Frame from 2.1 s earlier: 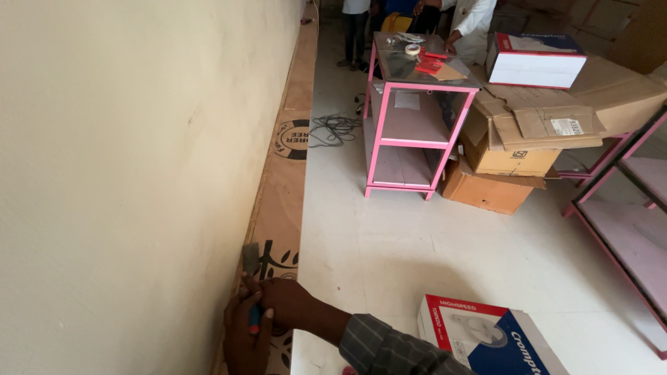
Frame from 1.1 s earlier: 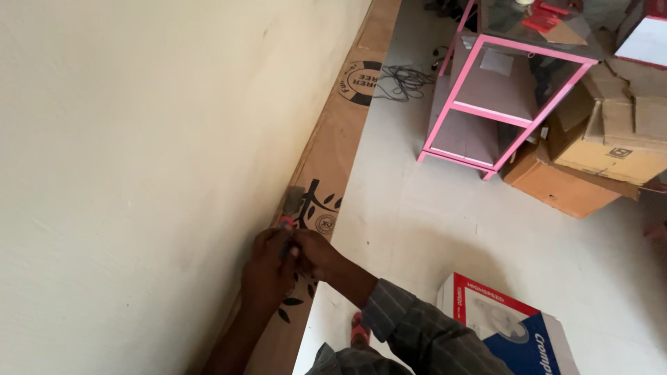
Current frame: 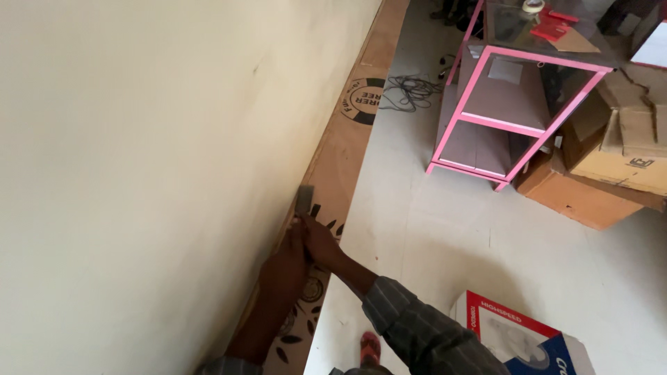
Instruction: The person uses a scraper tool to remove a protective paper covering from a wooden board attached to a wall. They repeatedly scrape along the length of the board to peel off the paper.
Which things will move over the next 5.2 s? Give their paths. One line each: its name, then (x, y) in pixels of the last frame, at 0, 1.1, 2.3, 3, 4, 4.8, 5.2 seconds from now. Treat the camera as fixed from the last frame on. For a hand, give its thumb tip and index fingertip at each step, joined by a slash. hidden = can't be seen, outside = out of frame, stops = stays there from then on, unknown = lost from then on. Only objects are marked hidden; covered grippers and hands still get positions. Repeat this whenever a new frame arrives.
chisel scraper with blue and red handle: (302, 218) (316, 191) (317, 176) (319, 161) (333, 139) (334, 137) (337, 126)
right hand: (299, 228)/(299, 214) (313, 198)/(312, 188) (315, 182)/(314, 176) (318, 166)/(316, 157) (331, 137)/(327, 133) (332, 141)/(331, 138) (336, 134)/(333, 132)

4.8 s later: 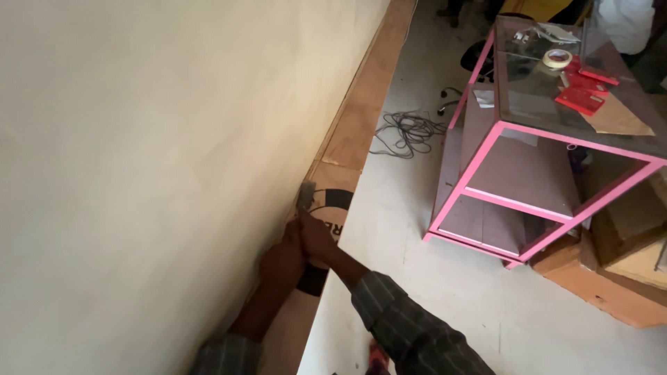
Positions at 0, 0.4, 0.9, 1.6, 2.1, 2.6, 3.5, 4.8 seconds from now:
chisel scraper with blue and red handle: (301, 214) (307, 196) (319, 190) (344, 186) (352, 185) (346, 182) (347, 186) (344, 172)
right hand: (298, 221)/(298, 214) (305, 207)/(303, 203) (316, 199)/(315, 194) (357, 205)/(352, 189) (369, 198)/(359, 186) (362, 192)/(353, 183) (363, 191)/(352, 185) (370, 169)/(361, 170)

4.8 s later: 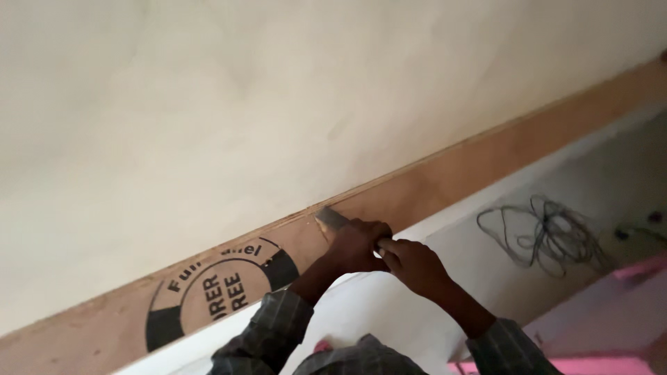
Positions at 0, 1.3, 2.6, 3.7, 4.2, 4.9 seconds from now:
chisel scraper with blue and red handle: (354, 231) (357, 215) (357, 209) (289, 232) (317, 220) (301, 232)
left hand: (391, 265)/(385, 240) (391, 223)/(376, 208) (397, 213)/(373, 199) (323, 231)/(309, 217) (356, 215)/(336, 204) (336, 226)/(319, 217)
right hand: (385, 253)/(379, 245) (385, 220)/(377, 213) (389, 205)/(382, 206) (319, 229)/(311, 226) (349, 212)/(347, 211) (331, 222)/(324, 220)

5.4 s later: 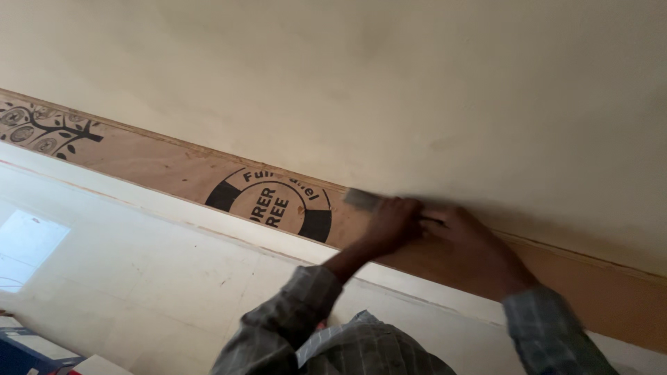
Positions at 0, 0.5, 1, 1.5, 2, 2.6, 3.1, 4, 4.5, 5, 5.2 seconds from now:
chisel scraper with blue and red handle: (390, 208) (305, 227) (389, 270) (357, 259) (348, 248) (352, 250) (348, 249) (358, 252) (363, 249) (369, 249) (376, 242)
left hand: (422, 230)/(416, 211) (314, 238)/(306, 208) (377, 286)/(377, 266) (333, 296)/(350, 266) (301, 290)/(329, 265) (306, 287)/(332, 261) (305, 289)/(330, 261) (326, 297)/(350, 263) (331, 304)/(354, 271) (345, 308)/(365, 261) (360, 304)/(377, 251)
right hand: (421, 226)/(412, 210) (331, 242)/(329, 231) (396, 306)/(396, 284) (345, 289)/(364, 269) (335, 267)/(358, 255) (341, 268)/(365, 255) (341, 266)/(361, 252) (350, 272)/(366, 262) (357, 274)/(372, 263) (366, 272)/(378, 261) (374, 267)/(384, 259)

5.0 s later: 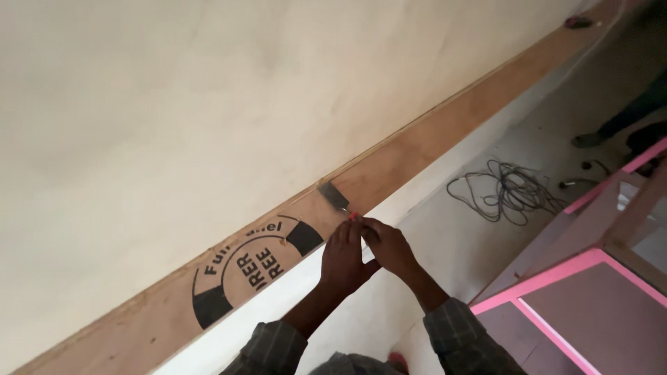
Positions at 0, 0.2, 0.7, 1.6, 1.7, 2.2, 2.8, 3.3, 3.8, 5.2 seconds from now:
chisel scraper with blue and red handle: (350, 215) (348, 206) (349, 202) (346, 204) (349, 208) (347, 212) (362, 216) (376, 218) (366, 209) (368, 184)
left hand: (381, 260)/(360, 220) (383, 249)/(359, 207) (384, 239)/(361, 201) (376, 242)/(358, 203) (377, 247)/(359, 207) (371, 252)/(358, 211) (392, 260)/(378, 215) (402, 258)/(387, 217) (393, 254)/(379, 213) (411, 201)/(376, 175)
right hand: (362, 230)/(358, 218) (363, 221)/(359, 214) (363, 216)/(358, 210) (358, 220)/(357, 217) (357, 218)/(357, 219) (355, 222)/(354, 219) (377, 230)/(377, 222) (397, 237)/(395, 229) (382, 226)/(382, 219) (393, 188)/(382, 182)

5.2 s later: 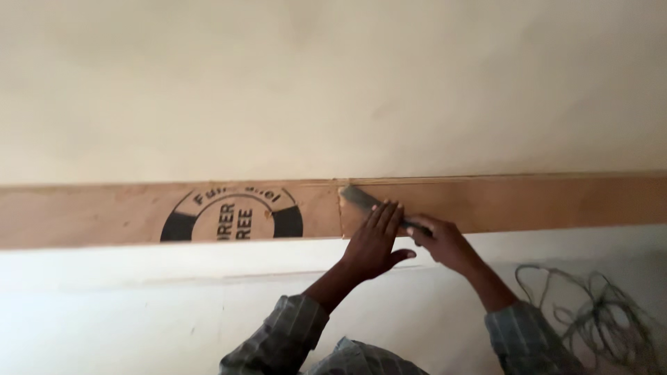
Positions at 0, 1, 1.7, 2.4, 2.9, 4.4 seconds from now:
chisel scraper with blue and red handle: (386, 211) (360, 188) (311, 188) (237, 197) (210, 197) (223, 193)
left hand: (416, 256)/(398, 207) (391, 216)/(370, 181) (345, 213)/(326, 187) (267, 219)/(245, 197) (245, 216)/(224, 200) (256, 207)/(229, 187)
right hand: (408, 231)/(405, 218) (392, 200)/(385, 184) (342, 195)/(331, 181) (275, 209)/(261, 191) (251, 209)/(234, 194) (263, 200)/(249, 185)

